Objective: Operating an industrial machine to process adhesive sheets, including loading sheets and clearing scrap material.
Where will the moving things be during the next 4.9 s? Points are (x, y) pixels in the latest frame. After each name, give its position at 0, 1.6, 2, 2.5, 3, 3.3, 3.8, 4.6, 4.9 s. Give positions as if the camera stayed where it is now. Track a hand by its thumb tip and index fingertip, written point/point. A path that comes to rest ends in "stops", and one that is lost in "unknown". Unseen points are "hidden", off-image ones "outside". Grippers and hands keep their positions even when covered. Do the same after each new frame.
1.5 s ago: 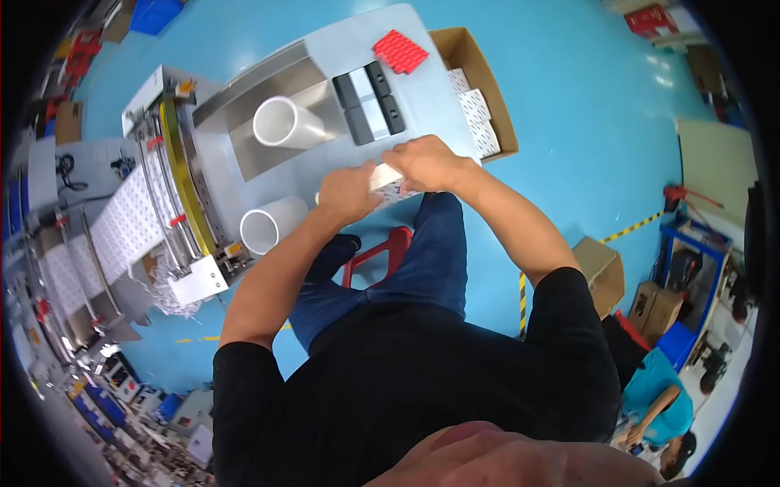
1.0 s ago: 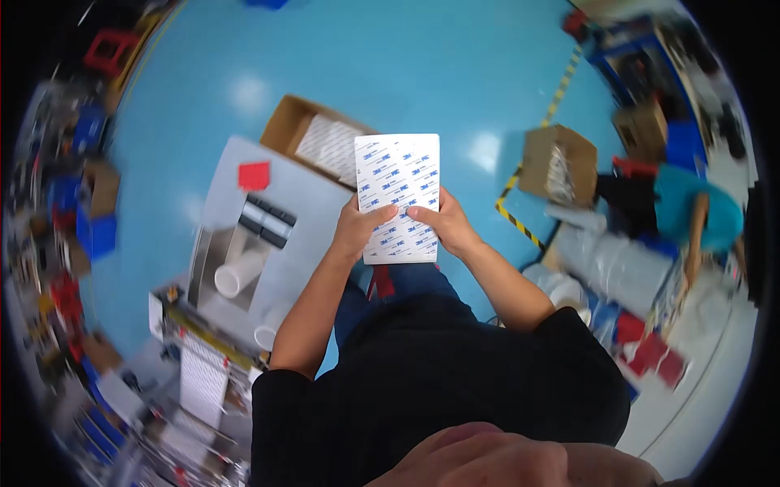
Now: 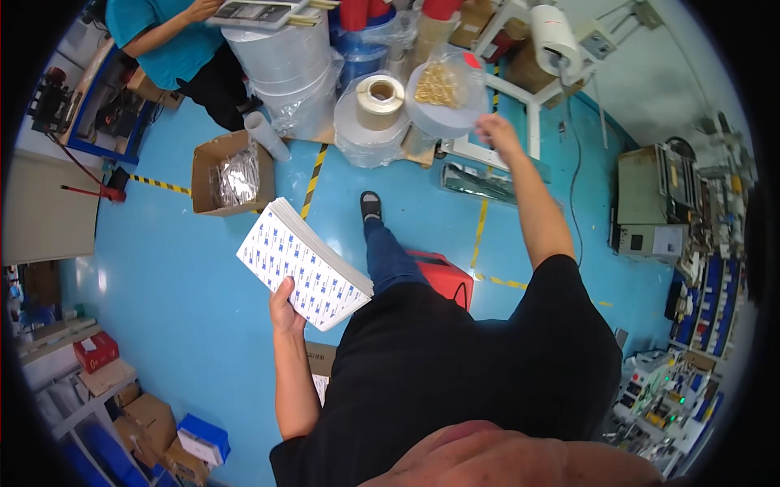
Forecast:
stack of white 3M adhesive sheets: (302, 265) (300, 190) (294, 194) (301, 166) (335, 132) (331, 144) (290, 173) (247, 335) (247, 387)
clear bag of rubber bands: (444, 83) (436, 99) (443, 101) (442, 94) (451, 93) stops
left hand: (290, 278)/(293, 256) (289, 171)/(291, 175) (283, 177)/(285, 181) (288, 156)/(292, 156) (317, 125)/(332, 120) (313, 141)/(325, 130) (276, 184)/(279, 166) (246, 359)/(232, 335) (258, 399)/(239, 383)
right hand: (483, 122)/(480, 122) (441, 101)/(436, 94) (445, 99)/(444, 84) (466, 95)/(466, 92) (423, 82)/(421, 86) (334, 118)/(331, 113) (289, 150)/(283, 148) (232, 333)/(227, 333) (237, 378)/(238, 378)

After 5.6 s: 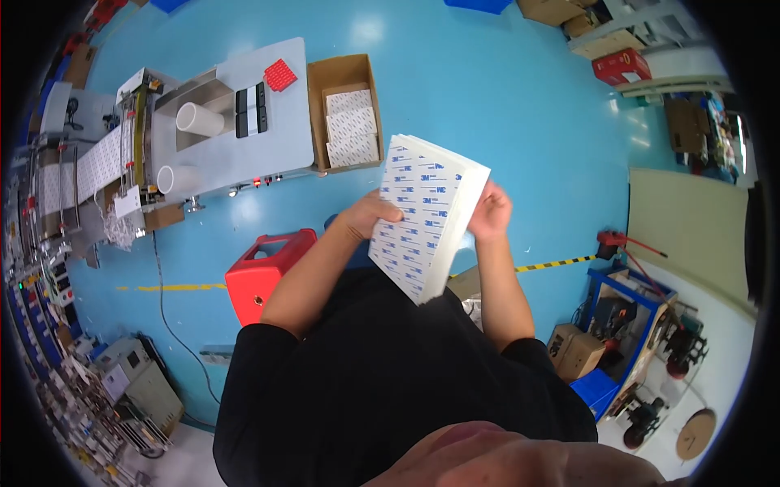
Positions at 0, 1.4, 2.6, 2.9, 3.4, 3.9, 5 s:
stack of white 3M adhesive sheets: (427, 217) (356, 87) (328, 127) hidden hidden hidden hidden
left hand: (397, 214)/(428, 192) (410, 198)/(392, 208) (355, 258)/(357, 263) (285, 282)/(290, 281) (274, 311)/(283, 311) (145, 332)/(150, 332) (123, 348)/(127, 349)
right hand: (484, 174)/(462, 168) (353, 84)/(350, 82) (378, 147)/(380, 140) (290, 158)/(291, 155) (170, 252)/(173, 251) (139, 251)/(142, 250) (97, 301)/(98, 300)

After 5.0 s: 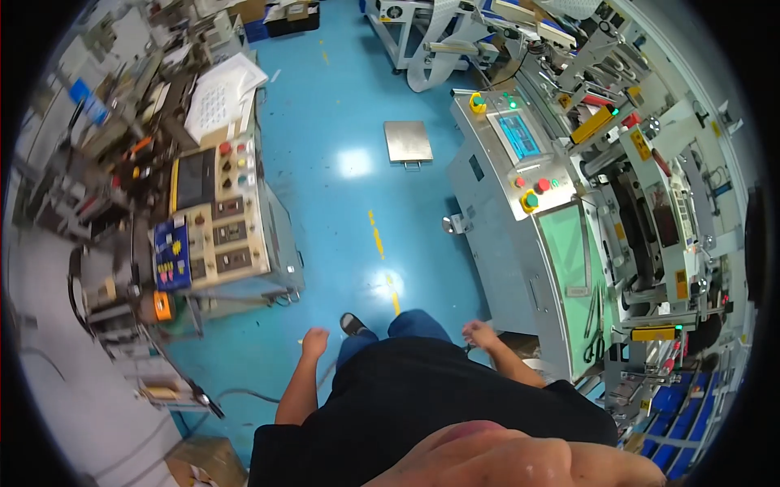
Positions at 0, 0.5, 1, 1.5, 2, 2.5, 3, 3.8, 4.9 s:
red plastic stool: outside outside outside outside outside outside outside outside (534, 421)
left hand: (327, 331)/(323, 334) (320, 206)/(318, 213) (339, 169)/(335, 169) (441, 215)/(443, 215) (491, 261)/(493, 263) (538, 293)/(540, 296) (557, 369)/(573, 367) (555, 349)/(569, 335) (560, 403)/(566, 391)
right hand: (462, 332)/(462, 333) (441, 256)/(441, 257) (429, 264)/(428, 265) (397, 348)/(396, 350) (428, 387)/(426, 388) (422, 382)/(417, 386) (395, 432)/(392, 430) (494, 479)/(493, 480) (515, 443)/(512, 442)

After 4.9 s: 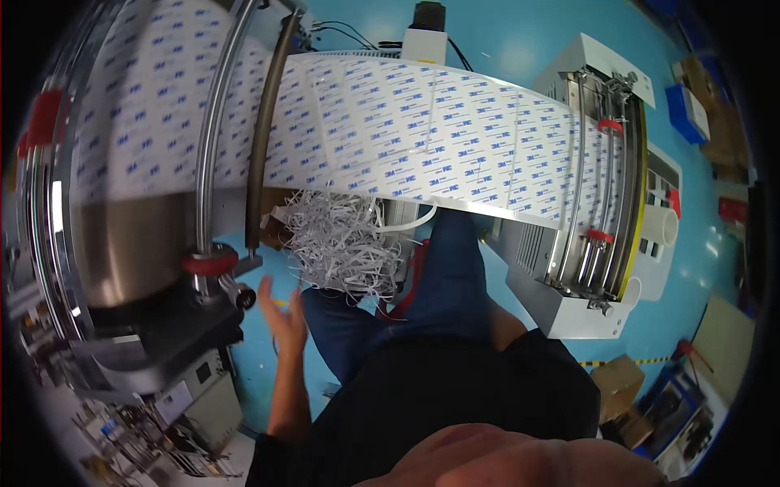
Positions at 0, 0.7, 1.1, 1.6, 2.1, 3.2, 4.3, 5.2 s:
cut 3M adhesive sheet: hidden hidden hidden hidden hidden hidden (605, 175) (644, 208)
white edge trim strip: (412, 224) (412, 224) (412, 224) (412, 224) (412, 224) (415, 239) (339, 204) (309, 199)
thin white trim strip: (324, 144) (332, 170) (339, 180) (338, 170) (338, 169) (348, 167) hidden hidden
left hand: (297, 293)/(269, 279) (320, 204)/(327, 210) (305, 253)/(310, 259) (290, 259)/(297, 264) (292, 261)/(299, 263) (329, 210)/(327, 195) (258, 238)/(262, 252) (221, 245)/(226, 236)
right hand: (478, 289)/(475, 288) (494, 280)/(492, 271) (451, 280)/(454, 259) (400, 265)/(397, 249) (391, 269)/(387, 257) (360, 276)/(366, 248) (611, 180)/(604, 177) (646, 254)/(655, 238)

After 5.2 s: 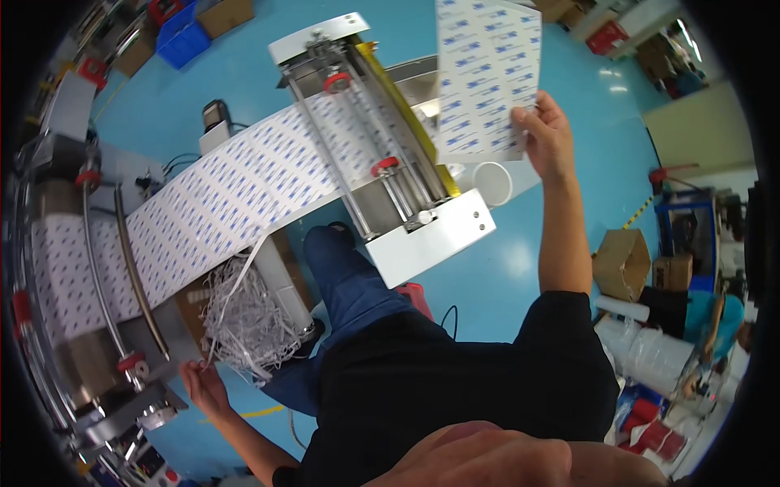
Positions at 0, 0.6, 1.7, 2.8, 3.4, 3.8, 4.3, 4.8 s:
cut 3M adhesive sheet: hidden hidden hidden hidden hidden hidden (274, 161) (190, 211)
white edge trim strip: (234, 290) (302, 270) (249, 293) (163, 315) (163, 315) (156, 325) (149, 340) (152, 328)
thin white trim strip: hidden (218, 239) (186, 273) hidden hidden hidden hidden hidden
left hand: (187, 374)/(186, 363) (220, 243)/(239, 248) (192, 274)/(199, 279) (164, 376)/(167, 375) (151, 354)/(158, 354) (161, 346)/(168, 351) (161, 375)/(168, 384) (150, 373)/(157, 379)
right hand: (520, 107)/(518, 92) (382, 226)/(366, 191) (269, 335)/(261, 333) (236, 368)/(227, 356) (317, 139)/(323, 131) (311, 134)/(321, 129) (275, 160)/(281, 154) (212, 247)/(219, 223)

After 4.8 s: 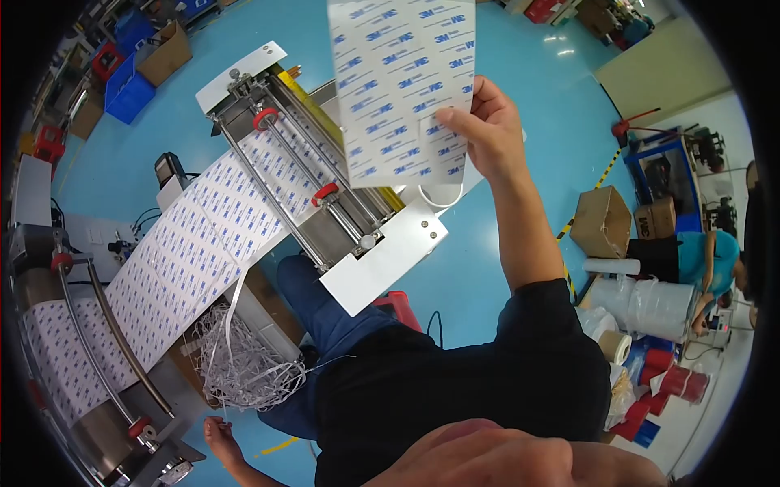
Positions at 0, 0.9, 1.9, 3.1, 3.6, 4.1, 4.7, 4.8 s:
cut 3M adhesive sheet: (403, 88) (424, 113) hidden hidden hidden hidden hidden hidden
white edge trim strip: (230, 326) (238, 354) (222, 391) (188, 423) (181, 414) (174, 425) (159, 409) (168, 410)
thin white trim strip: hidden hidden (213, 281) (207, 313) (213, 271) (209, 322) (167, 365) (170, 358)
left hand: (205, 418)/(217, 423) (192, 462)/(207, 469) (202, 461)/(213, 463) (196, 421)/(215, 410) (216, 420)/(223, 425) (203, 440)/(210, 440) (155, 412)/(170, 396) (154, 400)/(171, 388)
right hand: (443, 114)/(448, 95) (487, 105)/(468, 63) (190, 265)/(188, 223) (244, 482)/(236, 479) (156, 228)/(157, 208) (163, 318)/(161, 312) (196, 436)/(186, 426) (208, 441)/(194, 432)

